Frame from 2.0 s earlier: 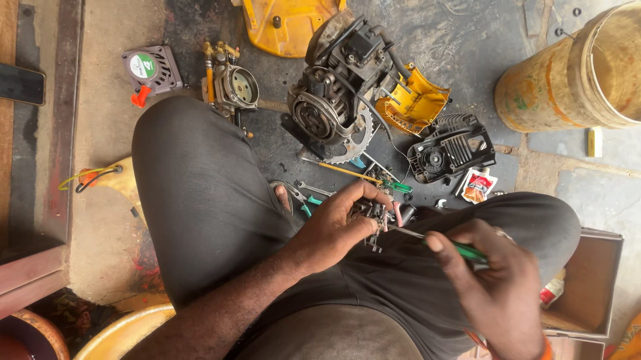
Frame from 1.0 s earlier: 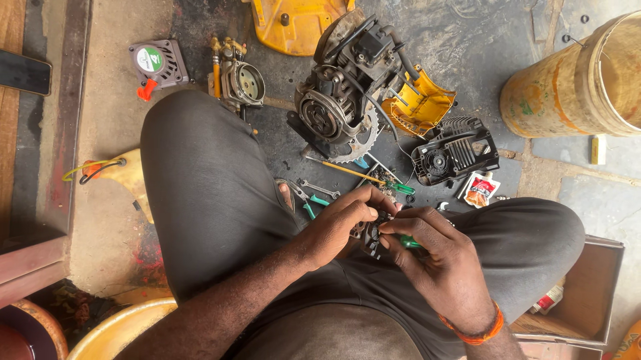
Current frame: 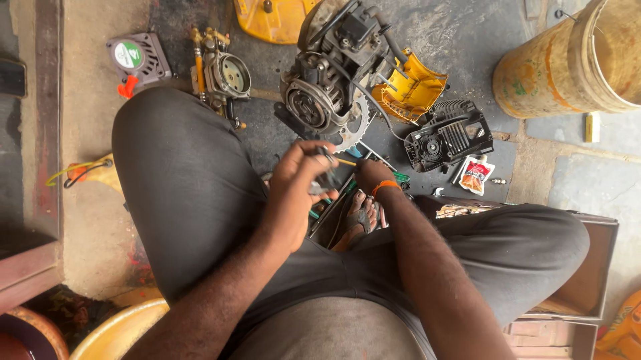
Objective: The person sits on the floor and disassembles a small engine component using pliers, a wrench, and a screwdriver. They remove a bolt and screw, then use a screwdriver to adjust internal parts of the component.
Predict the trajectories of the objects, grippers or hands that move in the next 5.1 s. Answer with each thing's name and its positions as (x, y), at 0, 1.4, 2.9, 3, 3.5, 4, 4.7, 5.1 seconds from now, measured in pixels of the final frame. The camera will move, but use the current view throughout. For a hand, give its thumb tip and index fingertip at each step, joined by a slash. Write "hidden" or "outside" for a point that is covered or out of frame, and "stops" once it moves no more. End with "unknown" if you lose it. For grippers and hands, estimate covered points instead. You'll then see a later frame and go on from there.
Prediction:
small metal carburetor: (322, 175) (304, 124) (334, 35) (335, 34) (343, 34) (344, 33) (351, 33) (350, 34)
long yellow-shafted screwdriver with green handle: (353, 164) (423, 194) (424, 178) (423, 177) (428, 175) (430, 175) (417, 191) (418, 192)
left hand: (323, 161)/(332, 151) (289, 103)/(299, 108) (344, 14)/(337, 5) (348, 14)/(340, 3) (355, 18)/(351, 6) (358, 19)/(351, 7) (366, 26)/(356, 9) (367, 30)/(360, 12)
right hand: (349, 169)/(353, 165) (458, 227)/(470, 215) (446, 245)/(458, 215) (447, 245)/(459, 214) (453, 243)/(463, 214) (458, 246)/(471, 215) (469, 247)/(443, 244) (467, 243)/(434, 247)

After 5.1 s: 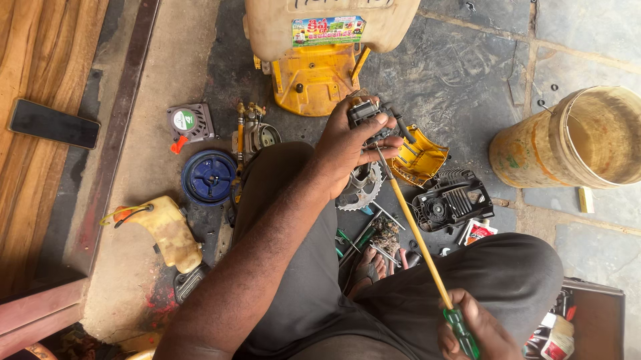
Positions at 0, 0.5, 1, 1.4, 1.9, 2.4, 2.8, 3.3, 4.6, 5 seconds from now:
small metal carburetor: (368, 120) (368, 122) (366, 122) (368, 123) (369, 123) (371, 131) (366, 132) (369, 133) stops
long yellow-shafted screwdriver with green handle: (425, 251) (416, 254) (418, 248) (415, 253) (421, 254) (433, 254) (430, 259) (425, 260) (416, 270) (416, 269)
left hand: (382, 119)/(376, 104) (384, 122)/(377, 106) (382, 120)/(376, 105) (384, 123)/(378, 107) (384, 122)/(376, 107) (390, 139)/(380, 129) (384, 150)/(371, 129) (384, 152)/(373, 128) (383, 157)/(375, 138) (383, 154)/(373, 138)
right hand: (473, 303)/(442, 306) (435, 319)/(428, 304) (457, 307)/(435, 298) (452, 306)/(431, 307) (444, 317)/(449, 301) (449, 312)/(463, 294) (448, 319)/(460, 299) (446, 324)/(452, 306) (447, 344)/(457, 324) (440, 332)/(428, 321)

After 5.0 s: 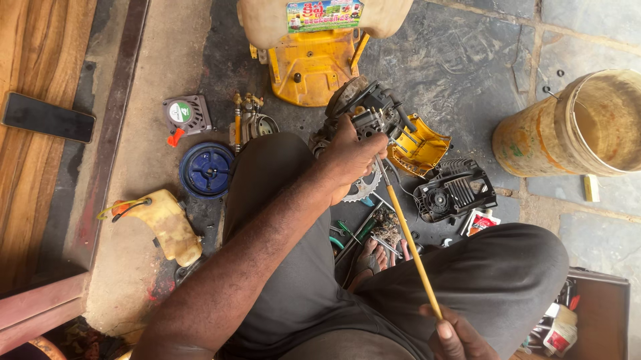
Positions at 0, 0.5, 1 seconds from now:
right hand: (442, 322)/(430, 312) (458, 325)/(465, 310) (457, 326)/(437, 309)

